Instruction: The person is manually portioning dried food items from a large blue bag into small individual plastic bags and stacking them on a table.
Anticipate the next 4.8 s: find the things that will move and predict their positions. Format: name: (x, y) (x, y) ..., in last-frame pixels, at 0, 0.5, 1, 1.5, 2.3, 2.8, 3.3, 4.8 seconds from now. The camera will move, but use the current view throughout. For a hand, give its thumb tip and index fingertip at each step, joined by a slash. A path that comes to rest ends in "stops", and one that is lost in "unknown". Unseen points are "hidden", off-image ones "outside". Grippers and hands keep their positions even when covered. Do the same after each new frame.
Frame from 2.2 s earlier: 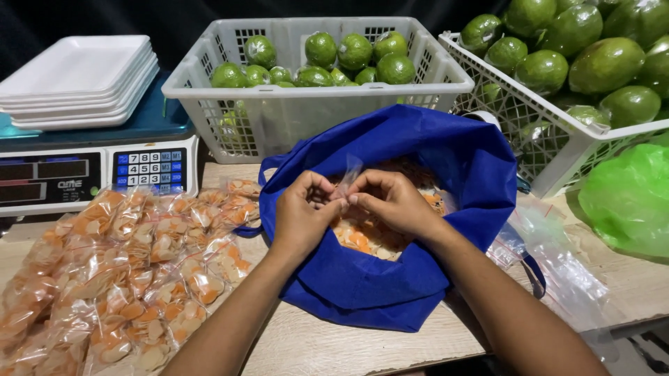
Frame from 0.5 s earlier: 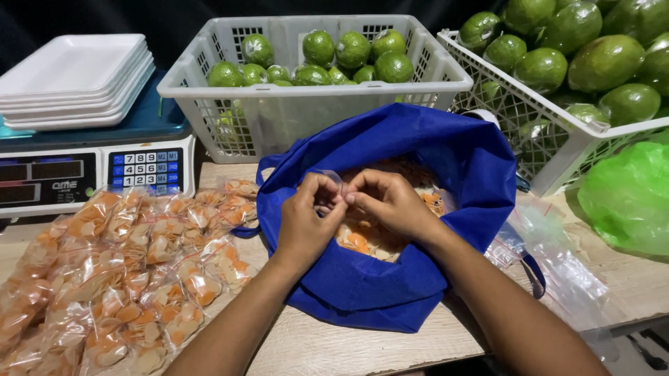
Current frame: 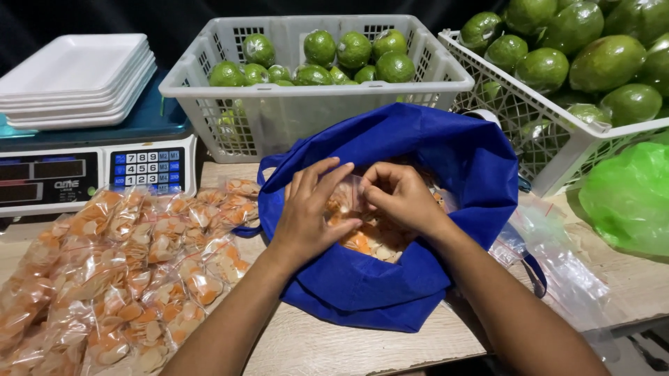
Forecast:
small clear zip bag: (348, 195) (344, 198) (334, 193) (341, 197) (340, 203) (341, 206) (342, 204) (347, 192)
left hand: (357, 225)/(351, 166) (356, 219)/(345, 178) (350, 208)/(336, 172) (354, 212)/(342, 179) (362, 217)/(351, 183) (362, 223)/(352, 188) (363, 219)/(350, 184) (354, 202)/(351, 186)
right hand: (359, 192)/(356, 194) (365, 179)/(361, 187) (363, 229)/(363, 215) (365, 192)/(361, 176) (358, 203)/(356, 193) (361, 195)/(359, 185) (366, 186)/(357, 177) (362, 186)/(359, 187)

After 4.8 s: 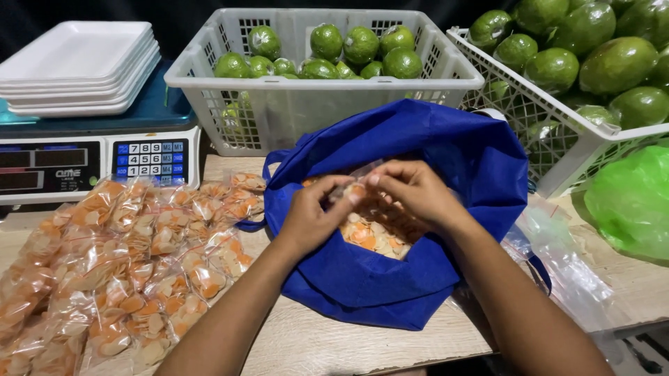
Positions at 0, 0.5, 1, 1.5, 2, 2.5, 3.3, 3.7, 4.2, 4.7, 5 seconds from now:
small clear zip bag: (353, 189) (356, 188) (343, 195) (345, 196) (344, 196) (347, 195) (353, 205) (355, 199) (351, 197) (337, 183) (339, 183)
left hand: (360, 199)/(358, 183) (363, 204)/(342, 160) (363, 216)/(350, 170) (363, 217)/(351, 172) (360, 212)/(338, 164) (361, 210)/(343, 165) (364, 220)/(366, 172) (370, 222)/(358, 174) (364, 215)/(355, 172) (350, 195)/(333, 156) (352, 200)/(336, 159)
right hand: (369, 183)/(365, 184) (374, 182)/(370, 186) (358, 196)/(346, 189) (364, 191)/(352, 193) (363, 195)/(348, 181) (365, 187)/(354, 177) (356, 212)/(355, 213) (365, 186)/(368, 188) (375, 179)/(375, 179) (367, 253)/(349, 206) (389, 179)/(386, 165)

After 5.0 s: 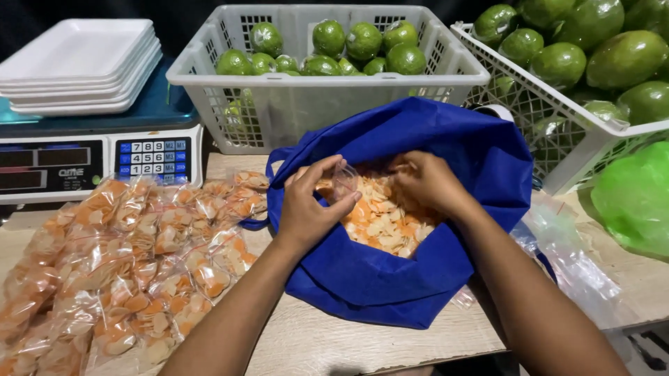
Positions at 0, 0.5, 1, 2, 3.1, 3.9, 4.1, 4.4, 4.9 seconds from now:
small clear zip bag: (344, 182) (349, 187) (355, 194) (353, 197) (356, 197) (356, 193) (358, 198) stops
pinch of dried orange and white slices: hidden hidden (384, 160) (363, 182) hidden hidden hidden hidden hidden
pinch of dried orange and white slices: hidden hidden hidden hidden hidden (379, 183) (383, 170) (379, 175) (367, 186)
left hand: (357, 198)/(341, 157) (363, 205)/(348, 162) (370, 210)/(359, 172) (370, 209)/(358, 175) (371, 209)/(359, 174) (369, 204)/(357, 173) (376, 210)/(364, 175) (379, 212)/(367, 179) (378, 213)/(365, 181)
right hand: (393, 177)/(391, 163) (392, 210)/(386, 192) (388, 169)/(386, 154) (366, 182)/(365, 169) (380, 169)/(375, 162) (383, 187)/(378, 179) (378, 180)/(375, 166) (379, 182)/(373, 163) (374, 188)/(368, 166)

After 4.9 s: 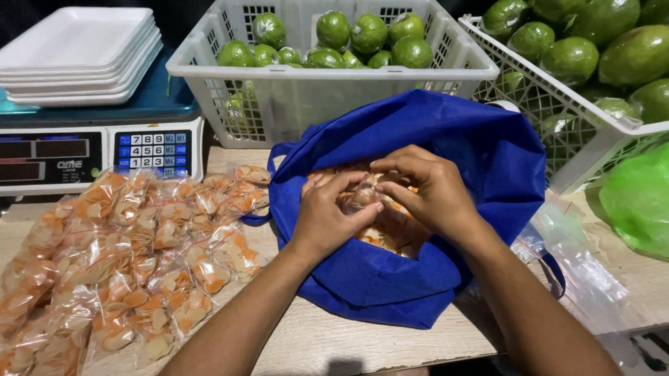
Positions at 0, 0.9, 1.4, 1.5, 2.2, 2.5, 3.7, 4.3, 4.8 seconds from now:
pinch of dried orange and white slices: hidden (379, 216) (378, 170) (375, 169) (381, 178) (378, 180) hidden hidden hidden
right hand: (377, 185)/(371, 162) (383, 224)/(392, 221) (377, 176)/(374, 159) (375, 173)/(374, 157) (375, 184)/(375, 163) (376, 184)/(373, 159) (391, 191)/(368, 182) (394, 202)/(359, 189) (401, 188)/(368, 179)

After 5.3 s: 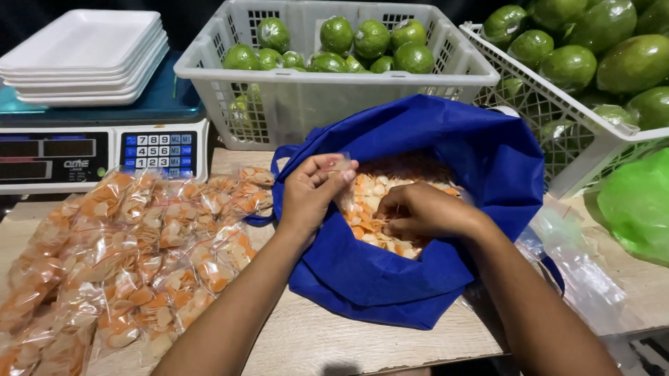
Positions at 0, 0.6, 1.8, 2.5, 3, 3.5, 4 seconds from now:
small clear zip bag: (339, 180) (365, 199) (369, 193) (368, 182) (377, 187) stops
pinch of dried orange and white slices: (378, 222) (386, 185) hidden hidden hidden hidden hidden
left hand: (352, 172)/(342, 154) (388, 215)/(378, 181) (382, 216)/(373, 173) (384, 206)/(373, 199) (375, 203)/(372, 182) (370, 203)/(364, 175) (372, 203)/(369, 179)
right hand: (388, 239)/(387, 231) (380, 191)/(376, 180) (384, 178)/(373, 170) (392, 173)/(389, 165) (390, 172)/(386, 168) (393, 169)/(385, 158) (389, 174)/(386, 169)

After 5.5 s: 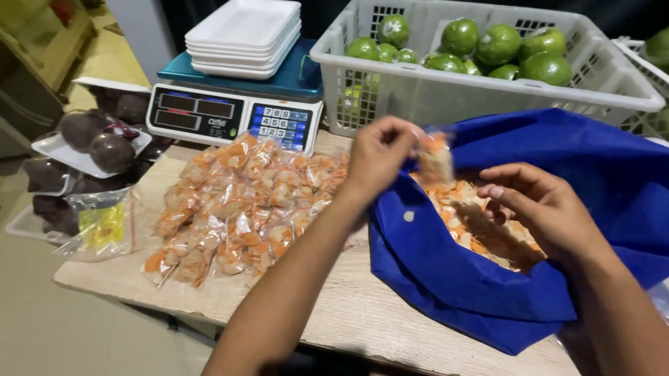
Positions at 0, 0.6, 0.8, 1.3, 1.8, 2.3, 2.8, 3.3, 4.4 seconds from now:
small clear zip bag: (435, 157) (314, 168) (309, 174) hidden hidden hidden hidden hidden hidden
left hand: (414, 134)/(421, 136) (313, 154)/(311, 150) (305, 161)/(303, 167) (379, 144)/(378, 140) (465, 271)/(490, 205) (467, 223)/(479, 189) (462, 205)/(468, 187) (462, 271)/(470, 264) (466, 237)/(467, 211)
right hand: (491, 192)/(483, 177) (491, 198)/(482, 187) (489, 197)/(480, 191) (547, 196)/(535, 198) (494, 229)/(509, 205) (493, 189)/(490, 167) (441, 269)/(428, 225) (528, 184)/(524, 173) (498, 231)/(479, 202)

